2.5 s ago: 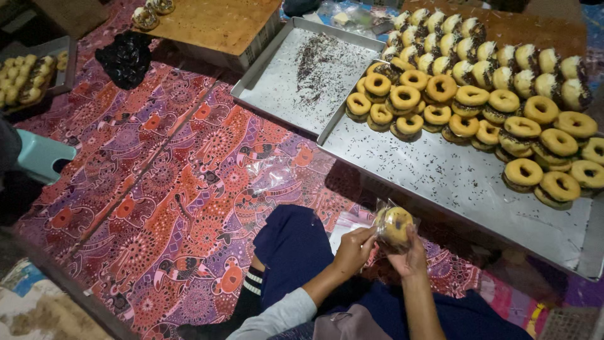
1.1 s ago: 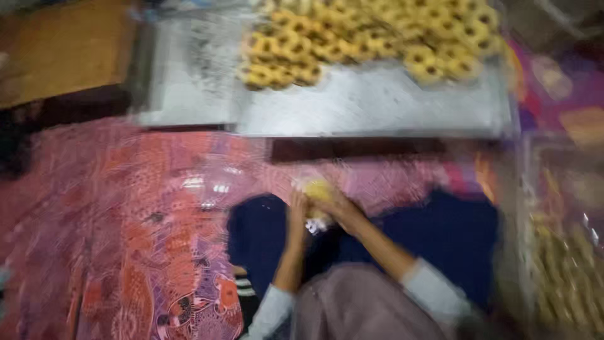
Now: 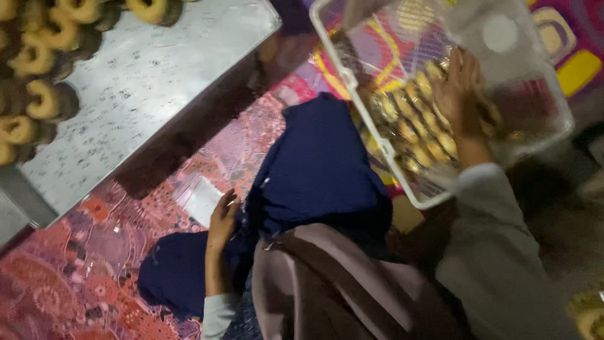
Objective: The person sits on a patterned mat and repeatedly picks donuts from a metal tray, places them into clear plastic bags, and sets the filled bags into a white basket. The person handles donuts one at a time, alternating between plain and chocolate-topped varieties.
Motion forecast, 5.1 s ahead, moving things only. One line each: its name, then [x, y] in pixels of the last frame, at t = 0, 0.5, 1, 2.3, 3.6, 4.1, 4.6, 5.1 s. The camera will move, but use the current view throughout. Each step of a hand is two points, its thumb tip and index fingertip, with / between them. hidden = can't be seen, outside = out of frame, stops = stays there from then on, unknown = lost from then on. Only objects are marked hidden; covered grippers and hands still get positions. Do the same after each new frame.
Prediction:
donut wrapped in clear plastic: [450, 68] [489, 53] hidden hidden hidden hidden hidden hidden
chocolate sprinkle donut: [46, 58] [46, 58] [46, 58] [46, 58] [46, 58] [46, 58] [46, 58] [56, 75]
clear plastic bag: hidden [208, 165] [218, 177] [205, 188] [164, 186] [181, 198] [137, 183] [112, 181]
left hand: [239, 199]/[234, 188] [222, 176]/[213, 170] [211, 169]/[206, 163] [186, 188]/[170, 186] [172, 193]/[158, 190] [152, 196]/[144, 170] [111, 187]/[109, 185] [96, 189]/[96, 181]
right hand: [443, 69]/[467, 43] [412, 99]/[434, 75] [326, 113]/[333, 89] [218, 177]/[217, 173] [194, 177]/[169, 166] [177, 207]/[152, 191] [124, 100]/[117, 80] [61, 95]/[35, 55]

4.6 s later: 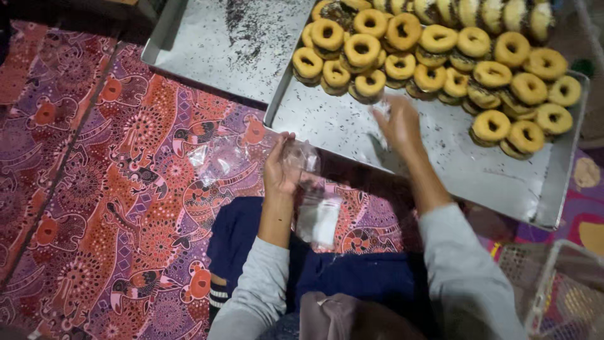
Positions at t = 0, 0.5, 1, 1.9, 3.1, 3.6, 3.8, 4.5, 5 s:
chocolate sprinkle donut: [361, 50] [352, 51] [324, 134] [308, 190] [340, 145] [367, 132] stops
clear plastic bag: [300, 159] [274, 131] [273, 134] [289, 164] [270, 143] [293, 152] [290, 159] [293, 163] [295, 156]
left hand: [281, 142]/[281, 139] [256, 123]/[265, 120] [258, 131]/[259, 123] [270, 148]/[271, 143] [249, 138]/[251, 132] [271, 142]/[270, 138] [273, 144]/[273, 141] [283, 146]/[291, 140] [279, 148]/[278, 138]
right hand: [372, 112]/[383, 98] [337, 62]/[359, 30] [318, 157]/[329, 125] [310, 202]/[312, 171] [340, 161]/[352, 138] [310, 171]/[314, 131] [293, 158]/[290, 142] [301, 170]/[301, 154] [314, 188]/[308, 182]

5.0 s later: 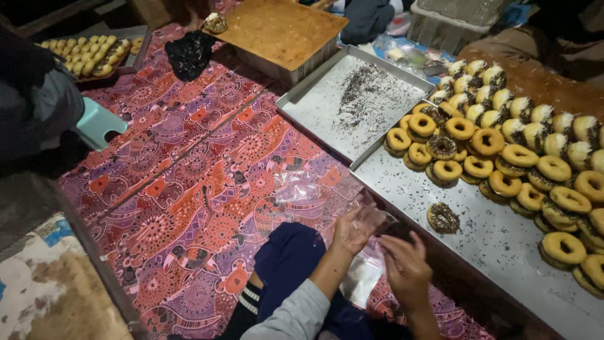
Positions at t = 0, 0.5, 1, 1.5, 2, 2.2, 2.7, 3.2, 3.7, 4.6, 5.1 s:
chocolate sprinkle donut: [443, 218] [443, 218] [443, 218] [443, 218] [411, 229] [391, 225] [398, 224] [361, 259] [318, 283] [338, 271] [324, 284]
clear plastic bag: [370, 218] [378, 234] [360, 223] [354, 219] [356, 207] [368, 216] [391, 226] [363, 260] [320, 278] [337, 262] [325, 280]
left hand: [359, 206]/[361, 198] [369, 212]/[369, 199] [343, 203]/[356, 202] [334, 205]/[339, 202] [332, 196]/[340, 196] [352, 206]/[364, 193] [397, 255]/[365, 224] [359, 277]/[364, 268] [309, 266]/[314, 265] [324, 262]/[320, 249] [300, 263]/[308, 266]
right hand: [387, 244]/[385, 236] [366, 248]/[372, 225] [456, 283]/[449, 263] [454, 244]/[473, 229] [403, 251]/[418, 225] [381, 244]/[399, 219] [386, 238]/[404, 215] [355, 269]/[359, 242] [323, 282]/[325, 282] [327, 283]/[332, 257] [337, 262]/[323, 269]

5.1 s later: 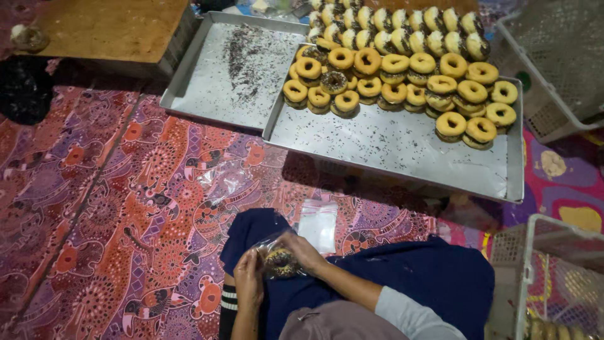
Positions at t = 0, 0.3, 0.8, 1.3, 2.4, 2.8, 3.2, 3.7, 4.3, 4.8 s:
chocolate sprinkle donut: [279, 260] [278, 266] [278, 272] [280, 268] [272, 229] [295, 256] [367, 240] [371, 245] stops
clear plastic bag: [277, 256] [278, 262] [281, 270] [280, 266] [272, 229] [293, 255] [367, 240] [370, 247] stops
clear plastic bag: hidden hidden hidden hidden hidden hidden hidden [320, 215] [326, 166] [296, 138]
left hand: [252, 251]/[261, 251] [258, 247]/[267, 251] [264, 253]/[273, 251] [257, 251]/[264, 254] [248, 250]/[251, 254] [280, 264]/[281, 267] [321, 230]/[319, 227] [319, 214]/[310, 197] [313, 152]/[305, 141] [271, 133]/[280, 128]
right hand: [285, 234]/[276, 246] [290, 233]/[287, 242] [357, 194]/[355, 191] [290, 259]/[283, 250] [295, 231]/[298, 235] [320, 252]/[325, 243] [377, 222]/[379, 214] [326, 214]/[326, 209] [320, 180]/[314, 168] [337, 108]/[355, 91]

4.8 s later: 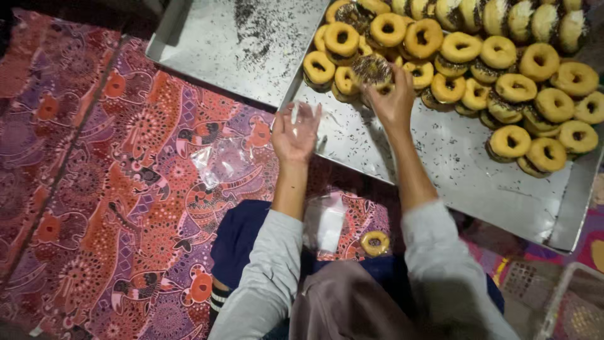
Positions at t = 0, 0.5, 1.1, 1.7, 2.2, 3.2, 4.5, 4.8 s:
chocolate sprinkle donut: [372, 72] [364, 176] [342, 216] [352, 206] [344, 206] [269, 297] [283, 279] [267, 259]
clear plastic bag: [307, 123] [348, 171] [302, 225] [317, 177] [340, 198] [275, 280] [281, 270] [267, 256]
left hand: [275, 113]/[288, 108] [336, 159]/[351, 141] [308, 209]/[295, 199] [290, 164]/[304, 153] [319, 189]/[330, 170] [253, 262]/[260, 257] [260, 260]/[266, 256] [248, 263]/[249, 270]
right hand: [365, 88]/[393, 65] [345, 178]/[371, 148] [335, 200]/[351, 174] [356, 212]/[366, 181] [338, 209]/[360, 180] [275, 282]/[281, 277] [296, 247]/[277, 251] [291, 249]/[294, 253]

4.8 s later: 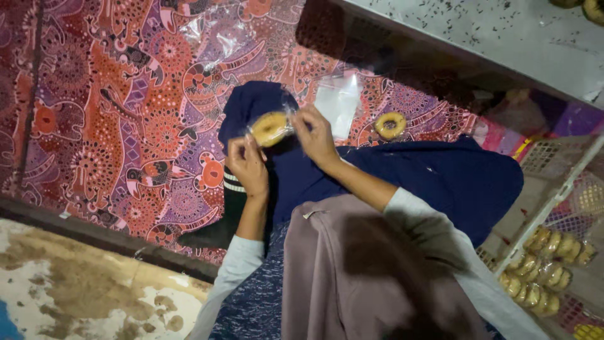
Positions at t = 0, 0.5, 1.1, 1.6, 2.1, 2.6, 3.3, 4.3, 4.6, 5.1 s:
chocolate sprinkle donut: [271, 128] [395, 112] [401, 122] [406, 130] stops
clear plastic bag: [271, 127] [393, 113] hidden hidden [405, 132] stops
chocolate sprinkle donut: hidden hidden hidden hidden hidden outside outside [275, 177] [272, 178] [276, 166]
clear plastic bag: hidden [346, 90] [355, 104] [348, 98] [363, 40] outside outside [282, 159] [281, 162] [281, 147]
left hand: [251, 134]/[253, 143] [338, 80]/[333, 69] [350, 94]/[349, 83] [317, 80]/[316, 67] [374, 78]/[364, 49] outside outside [262, 140]/[261, 133] [262, 139]/[269, 135] [258, 139]/[266, 134]
right hand: [297, 120]/[300, 126] [405, 100]/[403, 102] [354, 86]/[355, 81] [372, 98]/[368, 97] [357, 63]/[364, 27] outside [352, 7]/outside [294, 143]/[294, 139] [280, 153]/[273, 142] [314, 129]/[317, 99]

